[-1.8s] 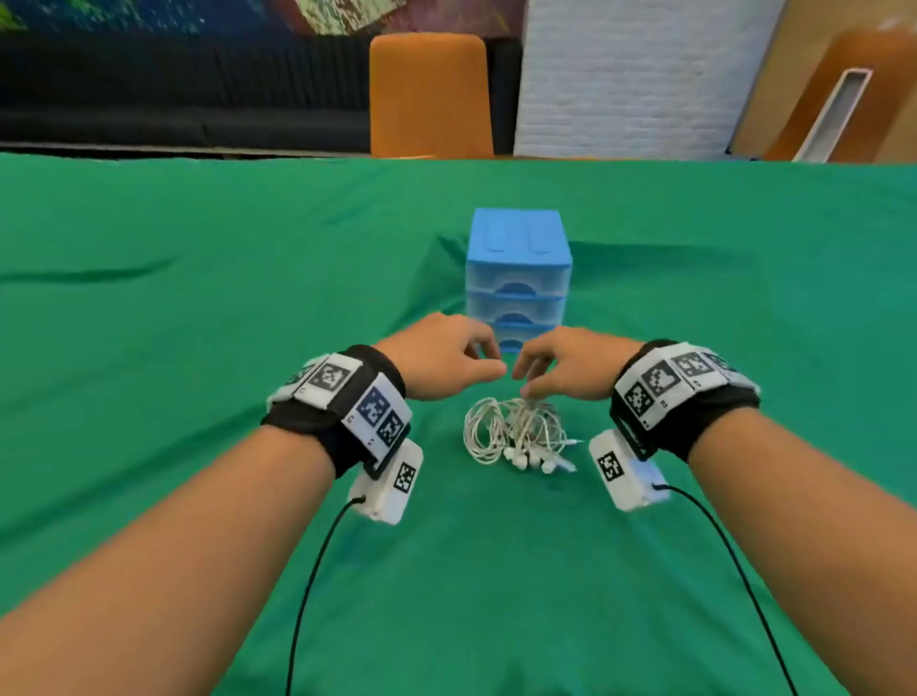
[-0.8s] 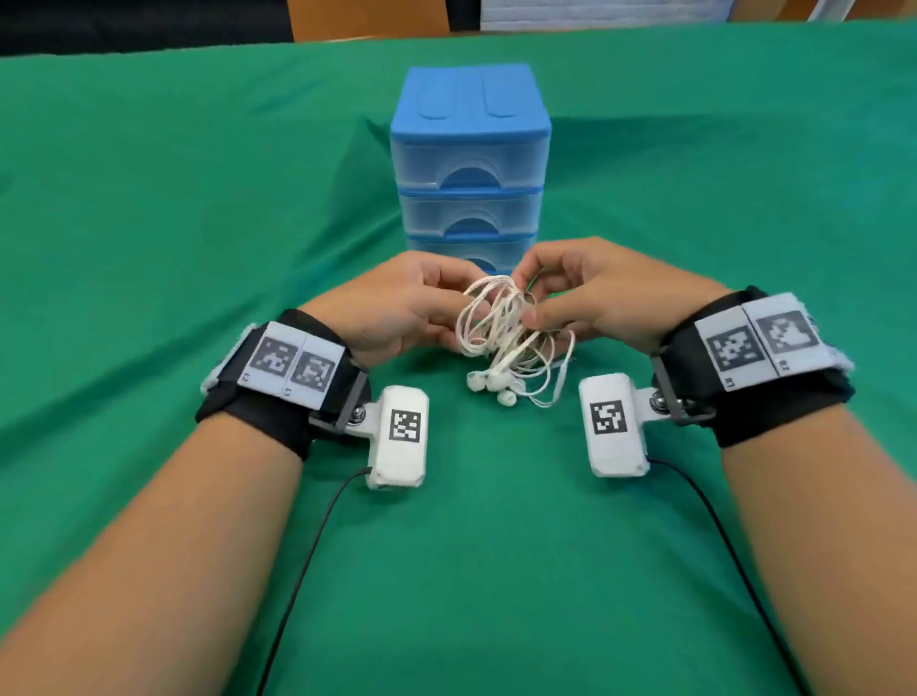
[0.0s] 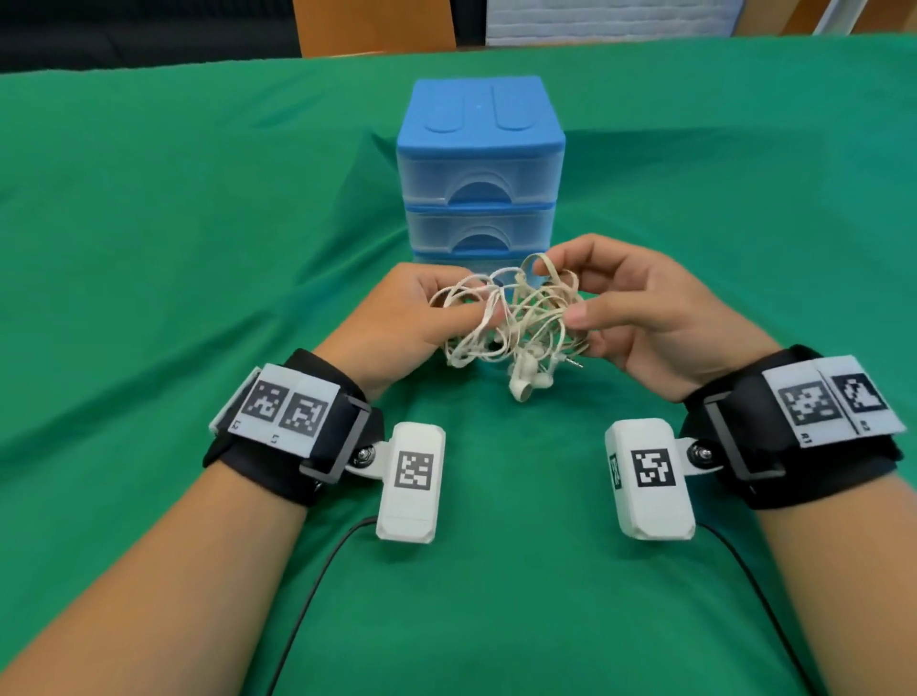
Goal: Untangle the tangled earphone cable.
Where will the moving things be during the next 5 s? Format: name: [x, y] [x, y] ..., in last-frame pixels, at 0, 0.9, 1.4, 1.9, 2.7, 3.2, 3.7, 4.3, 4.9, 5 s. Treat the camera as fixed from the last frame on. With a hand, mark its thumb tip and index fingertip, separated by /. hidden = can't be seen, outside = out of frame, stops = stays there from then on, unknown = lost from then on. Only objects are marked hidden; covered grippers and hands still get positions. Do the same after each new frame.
tangled white earphones: [519, 323] [498, 339] [498, 345] [525, 350] [489, 311] [494, 318] [490, 316] [502, 344] [493, 371] [489, 376]
left hand: [501, 310]/[504, 313] [502, 334]/[503, 314] [513, 320]/[465, 313] [525, 355]/[524, 300] [489, 291]/[503, 261] [497, 306]/[474, 267] [493, 306]/[474, 269] [507, 343]/[487, 321] [510, 278]/[513, 259] [534, 298]/[510, 280]
right hand: [564, 316]/[545, 271] [542, 338]/[534, 274] [509, 363]/[512, 300] [517, 326]/[550, 306] [554, 311]/[534, 289] [538, 327]/[556, 284] [546, 314]/[552, 311] [542, 302]/[544, 290] [545, 297]/[565, 270] [544, 296]/[558, 279]

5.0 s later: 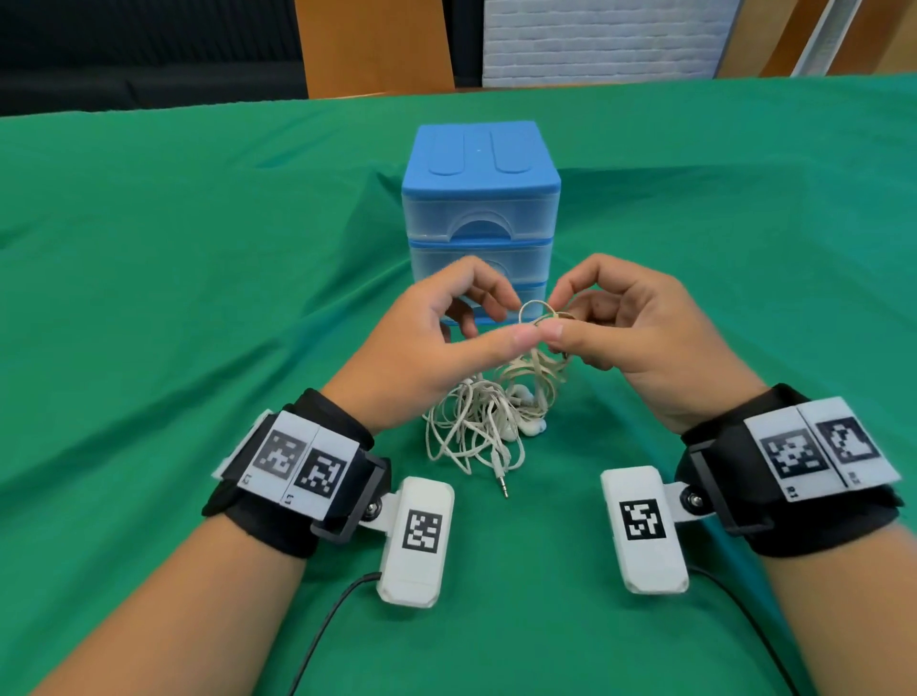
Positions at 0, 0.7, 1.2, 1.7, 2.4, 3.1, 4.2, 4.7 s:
tangled white earphones: [491, 406] [485, 405] [473, 410] [466, 409] [466, 417] [471, 404] [472, 419] [476, 411]
left hand: [534, 330]/[510, 312] [511, 329]/[525, 326] [492, 298]/[497, 310] [495, 305]/[502, 331] [497, 305]/[507, 323] [431, 256]/[437, 272] [496, 347]/[492, 372] [500, 338]/[489, 325]
right hand: [543, 328]/[556, 311] [566, 303]/[582, 296] [521, 349]/[517, 346] [558, 285]/[536, 277] [523, 331]/[540, 321] [589, 310]/[578, 301] [510, 347]/[530, 384] [510, 350]/[515, 342]

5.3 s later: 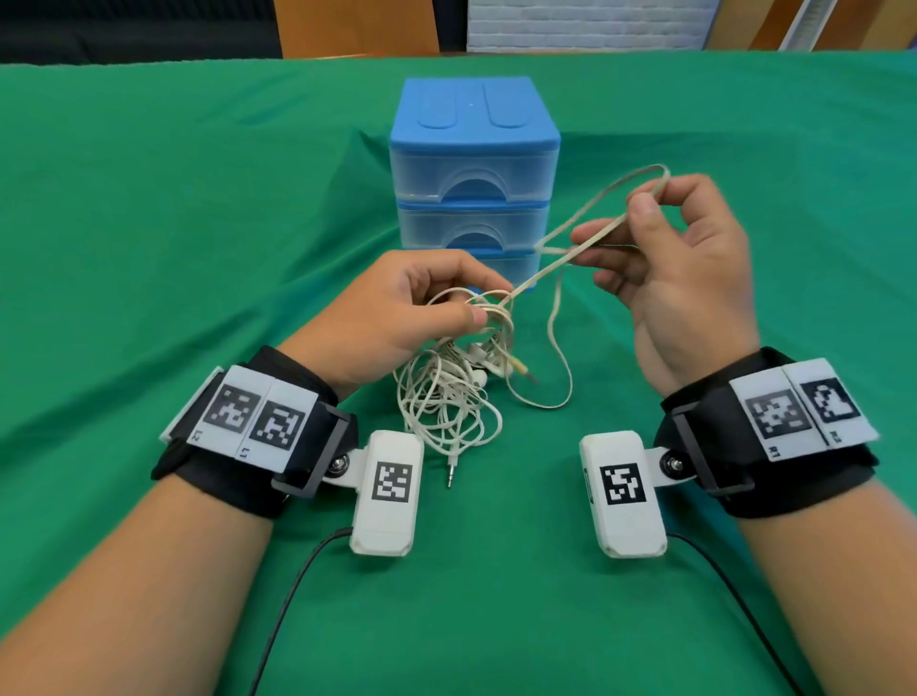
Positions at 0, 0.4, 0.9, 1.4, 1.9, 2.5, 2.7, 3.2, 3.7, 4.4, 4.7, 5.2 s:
tangled white earphones: [458, 373] [447, 376] [454, 369] [456, 369] [450, 371] [458, 367] [459, 371] [457, 365] [463, 369] [452, 360] [450, 334] [467, 341]
left hand: [486, 318]/[507, 299] [481, 302]/[486, 305] [471, 284]/[485, 286] [471, 275]/[486, 279] [478, 289]/[483, 262] [463, 280]/[462, 266] [497, 330]/[497, 298] [471, 281]/[472, 278] [469, 327]/[480, 316] [435, 258]/[428, 268] [423, 228]/[421, 237] [448, 239]/[445, 247]
right hand: [640, 195]/[646, 203] [675, 196]/[680, 199] [598, 236]/[610, 218] [518, 312]/[521, 315] [489, 380]/[500, 371] [519, 327]/[532, 335] [521, 321]/[526, 325] [532, 311]/[543, 307] [527, 315]/[535, 311] [533, 335]/[543, 329] [537, 292]/[546, 357] [521, 323]/[544, 329]

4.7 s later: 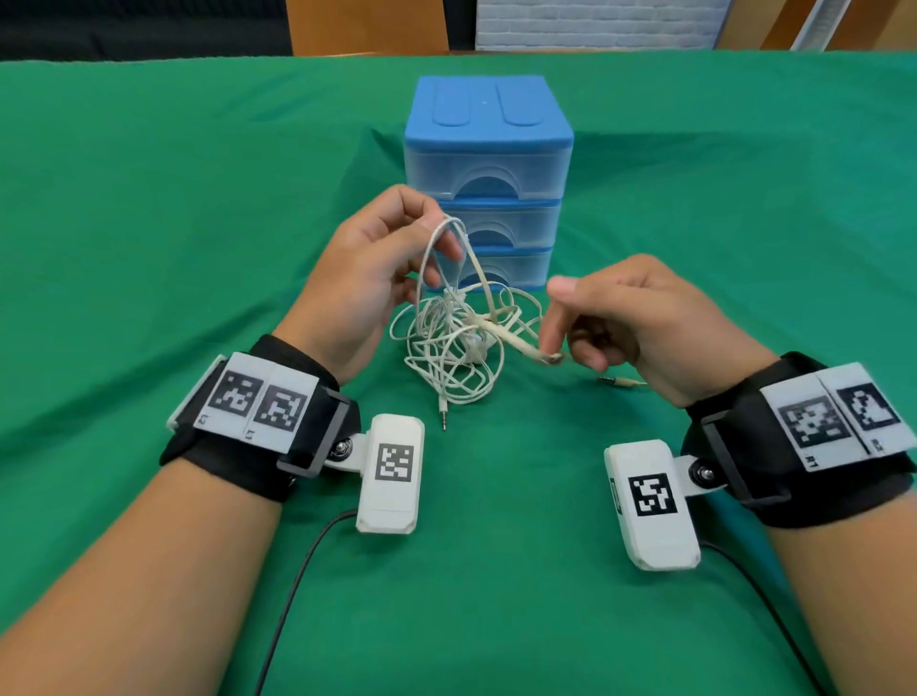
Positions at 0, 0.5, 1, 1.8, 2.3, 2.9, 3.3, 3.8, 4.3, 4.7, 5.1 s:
tangled white earphones: [461, 330] [479, 337] [466, 343] [452, 356] [463, 374] [464, 365] [465, 368] [460, 363] stops
left hand: [437, 225]/[434, 234] [461, 236]/[458, 244] [430, 238]/[426, 243] [428, 269]/[433, 273] [520, 341]/[528, 286] [492, 302]/[511, 296] [503, 306]/[506, 295] [485, 279]/[481, 290] [457, 241]/[468, 263] [444, 237]/[471, 259] [454, 260]/[475, 272]
right hand: [549, 289]/[556, 354] [533, 319]/[555, 326] [710, 201]/[692, 221] [709, 182]/[653, 119] [577, 286]/[605, 111] [603, 236]/[572, 191] [524, 320]/[543, 328] [709, 165]/[712, 172] [623, 231]/[633, 237] [570, 268]/[580, 271] [560, 261]/[563, 254]

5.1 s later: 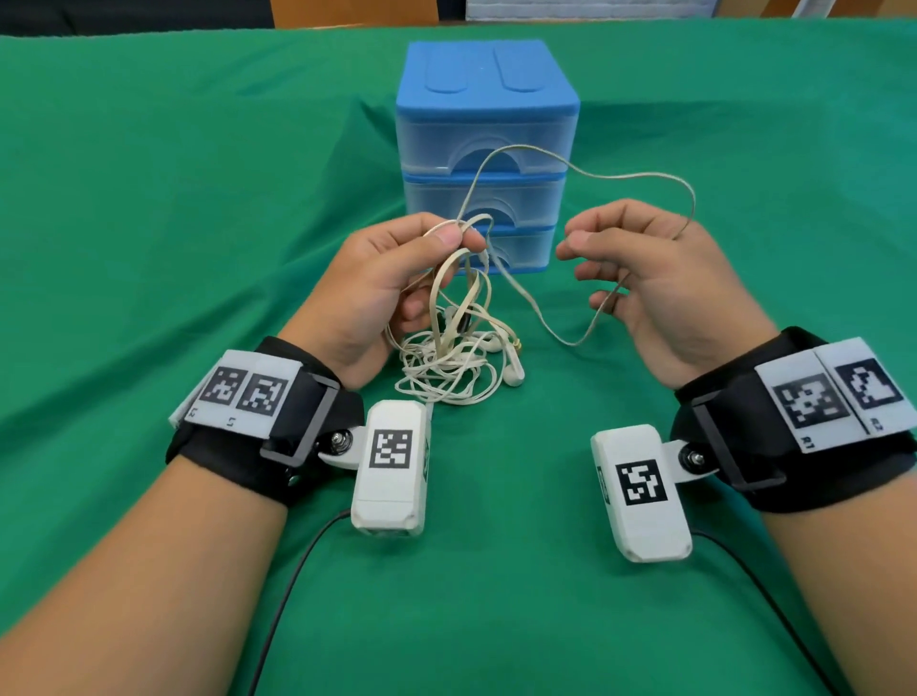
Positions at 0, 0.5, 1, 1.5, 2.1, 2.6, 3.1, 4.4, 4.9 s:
left hand: [453, 239]/[476, 252] [466, 241]/[485, 255] [456, 237]/[474, 249] [477, 248]/[497, 267] [478, 247]/[495, 254] [474, 243]/[493, 255] [434, 214]/[481, 244] [461, 229]/[446, 265] [424, 178]/[414, 206]
right hand: [568, 237]/[570, 231] [624, 159]/[720, 67] [611, 102]/[580, 116] [504, 236]/[505, 234] [581, 187]/[569, 151] [577, 175]/[569, 158] [578, 200]/[559, 208] [698, 79]/[692, 100] [602, 149]/[603, 155]

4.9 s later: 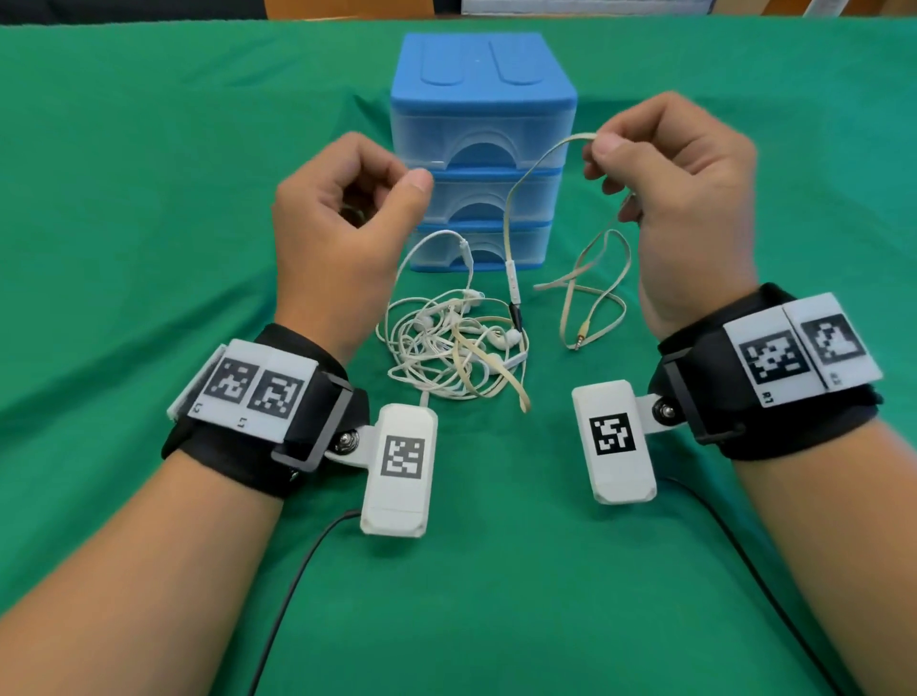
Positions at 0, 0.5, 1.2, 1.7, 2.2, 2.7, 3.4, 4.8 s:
left hand: [418, 173]/[408, 202] [501, 278]/[499, 269] [484, 299]/[496, 308] [446, 197]/[487, 291] [459, 232]/[470, 268] [469, 243]/[486, 217] [474, 245]/[467, 232] [452, 219]/[461, 226]
right hand: [598, 146]/[599, 151] [563, 200]/[546, 205] [534, 323]/[518, 313] [538, 232]/[532, 264] [552, 208]/[547, 230] [544, 199]/[533, 209] [514, 226]/[506, 237] [676, 79]/[673, 127]

